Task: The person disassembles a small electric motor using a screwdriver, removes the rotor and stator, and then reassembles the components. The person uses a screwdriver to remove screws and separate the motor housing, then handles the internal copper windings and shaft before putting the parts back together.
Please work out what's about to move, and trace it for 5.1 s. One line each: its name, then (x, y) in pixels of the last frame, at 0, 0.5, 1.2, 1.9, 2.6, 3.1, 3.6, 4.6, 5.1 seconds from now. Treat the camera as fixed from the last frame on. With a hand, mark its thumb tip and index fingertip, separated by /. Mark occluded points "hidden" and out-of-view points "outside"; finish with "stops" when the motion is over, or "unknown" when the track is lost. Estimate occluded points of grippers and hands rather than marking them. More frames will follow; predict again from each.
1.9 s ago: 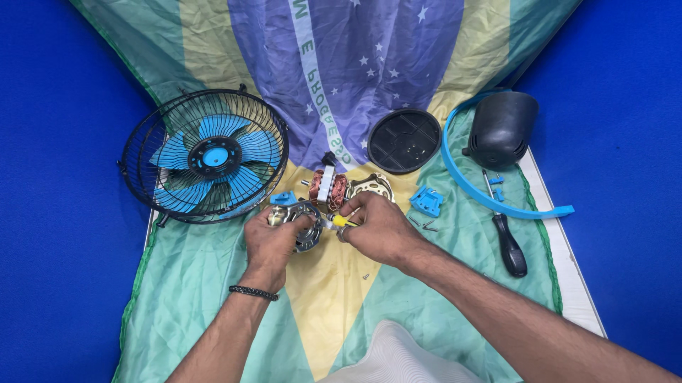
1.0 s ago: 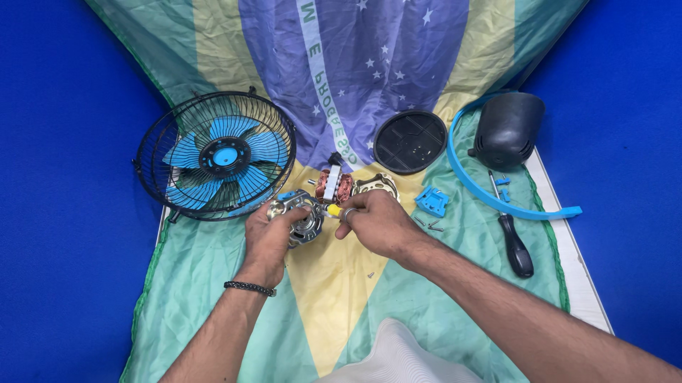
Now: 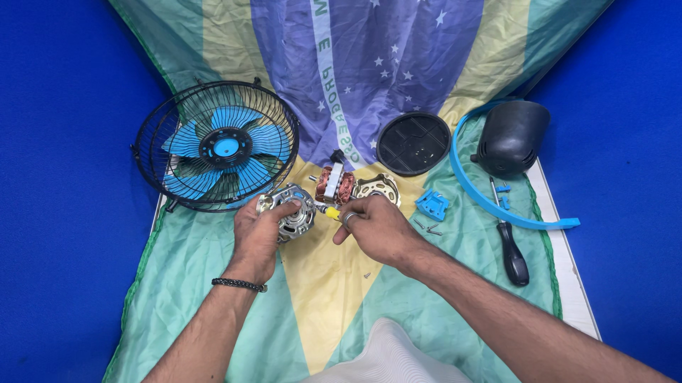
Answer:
silver motor end housing: (289, 212) (290, 212) (291, 213) (296, 208) (294, 208) (293, 208) (292, 208) (288, 209) (291, 227)
yellow and black screwdriver: (334, 214) (335, 212) (337, 214) (346, 209) (346, 207) (344, 208) (343, 210) (358, 212) (356, 227)
left hand: (297, 204)/(290, 196) (297, 205)/(294, 197) (300, 206)/(296, 199) (307, 205)/(301, 197) (306, 205)/(299, 199) (306, 205)/(296, 200) (306, 204)/(296, 199) (304, 207)/(294, 206) (301, 215)/(282, 210)
right hand: (346, 218)/(338, 218) (349, 213)/(339, 214) (348, 215)/(343, 229) (357, 205)/(357, 225) (349, 215)/(351, 201) (352, 204)/(353, 211) (351, 203)/(348, 215) (363, 219)/(363, 221) (358, 240)/(363, 226)

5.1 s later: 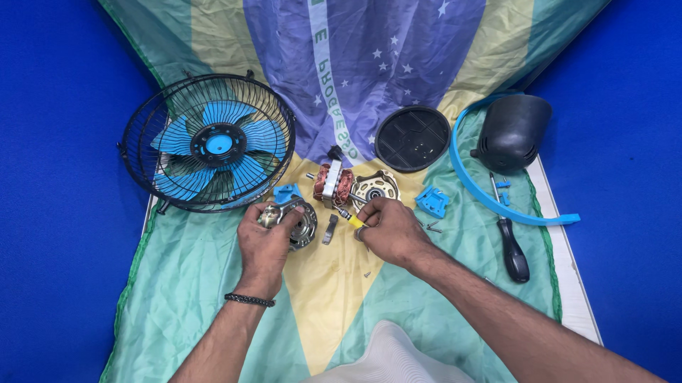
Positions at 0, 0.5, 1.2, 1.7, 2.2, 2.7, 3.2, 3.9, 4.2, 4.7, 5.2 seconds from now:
silver motor end housing: (291, 223) (292, 228) (303, 229) (303, 243) (301, 249) (303, 242) (300, 248) stops
yellow and black screwdriver: (356, 222) (355, 223) (347, 229) (349, 223) (342, 221) (351, 217) (366, 229) (388, 218) (390, 216) (384, 224) (408, 222)
bent metal bracket: (330, 229) (330, 229) (330, 229) (329, 223) (337, 224) (345, 226) (352, 227) (368, 221) (354, 211) (362, 223) (389, 231)
left hand: (301, 211)/(281, 206) (304, 225)/(280, 208) (311, 226)/(293, 209) (303, 219)/(299, 223) (311, 231)/(299, 231) (300, 238)/(299, 220) (347, 241)/(341, 216) (372, 230)/(363, 219) (354, 211)/(354, 206) (361, 230)/(357, 214) (370, 212)/(371, 210)
right hand: (359, 236)/(363, 221) (356, 236)/(365, 224) (346, 241)/(344, 230) (335, 233)/(338, 208) (326, 226)/(332, 225) (332, 220)/(335, 224) (347, 233)/(352, 234) (376, 235)/(377, 228) (363, 232)/(376, 203) (375, 238)/(372, 228) (402, 232)/(395, 223)

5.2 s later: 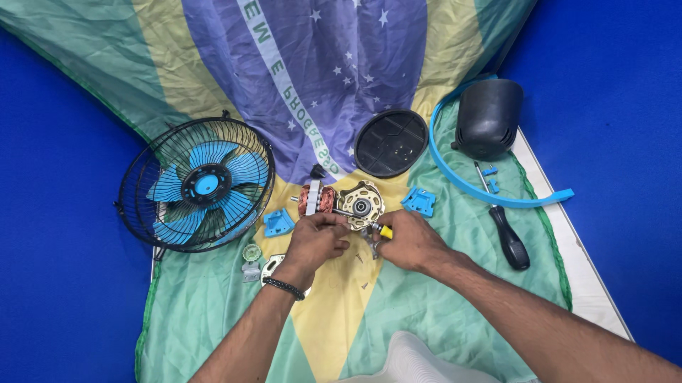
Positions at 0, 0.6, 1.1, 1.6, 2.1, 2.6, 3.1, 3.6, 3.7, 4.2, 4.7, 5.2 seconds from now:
yellow and black screwdriver: (386, 231) (388, 212) (407, 224) (405, 236) hidden hidden hidden hidden hidden hidden (381, 290) (381, 290)
copper-wound stator: (315, 200) (315, 200) (315, 206) (309, 208) (313, 214) (304, 211) (312, 211) (311, 218) (308, 218) (306, 217) (300, 237) (289, 247)
rotor with steel shaft: (315, 204) (315, 204) (316, 210) (312, 212) (315, 214) (313, 214) (325, 212) (320, 215) (316, 216) (317, 216) (320, 232) (314, 240)
bent metal bracket: (370, 243) (340, 261) stops
brass-colored motor end cover: (361, 205) (361, 205) (361, 205) (361, 205) (361, 205) (361, 205) (361, 205) (361, 205) (361, 205) (352, 207) (340, 210) (328, 222)
left hand: (346, 229)/(348, 225) (321, 222)/(328, 223) (325, 198)/(302, 216) (328, 200)/(312, 204) (340, 231)/(308, 202) (309, 214)/(308, 200) (291, 202)/(315, 190) (288, 202)/(309, 199) (283, 201)/(305, 199) (297, 190)/(316, 194) (290, 198)/(337, 203) (290, 203)/(335, 212)
right hand: (379, 243)/(374, 234) (382, 217)/(387, 200) (412, 231)/(410, 212) (406, 245)/(410, 217) (368, 240)/(369, 206) (318, 251)/(332, 183) (320, 242)/(331, 179) (330, 215)/(328, 201) (337, 217)/(335, 209) (315, 218)/(324, 207) (364, 199)/(353, 200) (350, 229)/(340, 223)

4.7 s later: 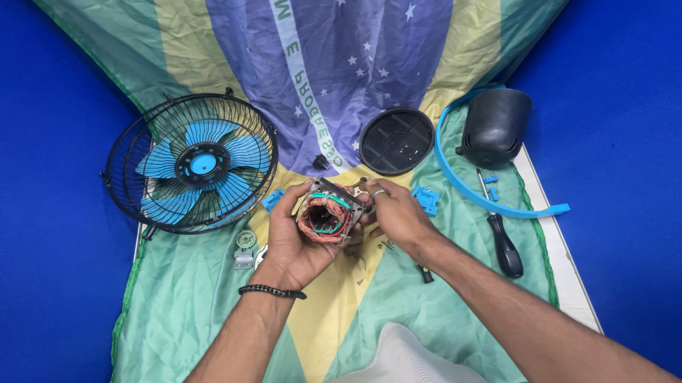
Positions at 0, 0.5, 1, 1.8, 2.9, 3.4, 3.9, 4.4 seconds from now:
silver motor end housing: (266, 259) (266, 259) (266, 259) (266, 259) (286, 248) (304, 258) (288, 247) (272, 235)
copper-wound stator: (327, 214) (313, 223) (289, 215) (314, 219) (307, 210) stops
rotor with steel shaft: (327, 218) (321, 225) (337, 203) (364, 166) (354, 206) (352, 208) (337, 180) (324, 181)
left hand: (307, 179)/(354, 189) (307, 183)/(351, 197) (285, 199)/(299, 198) (341, 217)/(329, 215) (308, 258)/(284, 226) (302, 249)/(298, 240) (321, 199)/(310, 183) (302, 183)/(302, 192)
right hand: (374, 190)/(361, 190) (356, 219)/(349, 211) (374, 196)/(355, 198) (373, 151)/(366, 153) (393, 164)/(375, 175) (385, 189)/(371, 188) (386, 151)/(369, 155) (382, 139)/(363, 147)

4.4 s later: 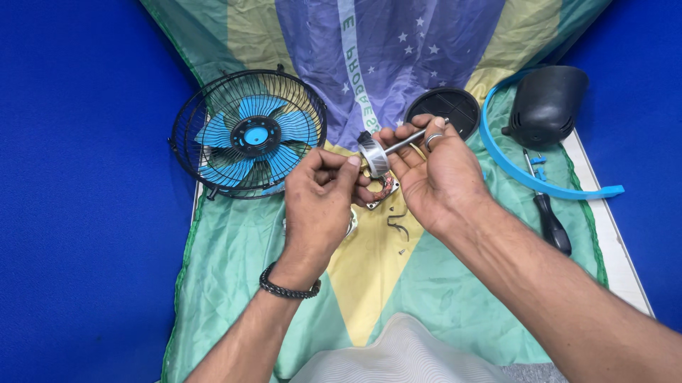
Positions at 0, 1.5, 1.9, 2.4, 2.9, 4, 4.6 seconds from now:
silver motor end housing: (343, 223) (343, 223) (343, 223) (335, 215) (337, 213) (347, 226) (359, 220)
rotor with steel shaft: (375, 157) (383, 170) (386, 181) (409, 200) (410, 207) (401, 206) (400, 196)
left hand: (356, 157)/(354, 167) (368, 174)/(382, 193) (374, 186)/(386, 201) (364, 254)/(342, 217) (333, 243)/(327, 210) (332, 223)/(320, 217) (354, 214)/(357, 211)
right hand: (440, 117)/(418, 125) (441, 109)/(414, 123) (378, 166)/(386, 158) (396, 193)/(411, 183) (398, 203)/(410, 192) (397, 210)/(399, 188) (381, 209)/(389, 181)

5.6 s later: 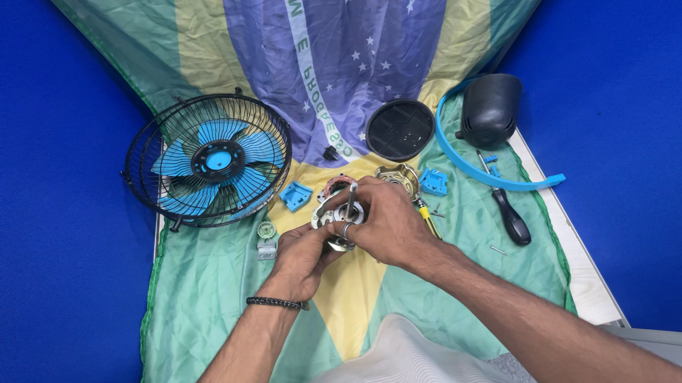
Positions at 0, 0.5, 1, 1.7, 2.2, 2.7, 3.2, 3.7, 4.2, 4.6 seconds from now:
silver motor end housing: (338, 222) (339, 223) (346, 217) (349, 218) (359, 219) (367, 227) (368, 230) (369, 237) (365, 240) (356, 242)
rotor with steel shaft: (348, 215) (349, 213) (354, 205) (357, 208) (371, 211) (376, 220) (375, 224) (372, 234) (364, 238) (355, 241)
left hand: (335, 226)/(340, 222) (335, 223)/(340, 224) (324, 212)/(340, 215) (326, 203)/(346, 213) (355, 206)/(363, 214) (363, 216)/(366, 219) (365, 223)/(368, 223) (365, 229)/(368, 226) (358, 234)/(356, 215) (349, 237)/(349, 211)
right hand: (338, 231)/(331, 208) (337, 228)/(332, 204) (334, 215)/(341, 193) (341, 225)/(362, 202) (368, 224)/(379, 208) (369, 237)/(380, 206) (371, 248)/(380, 209) (375, 262)/(366, 204) (385, 249)/(379, 212) (381, 248)/(375, 230)

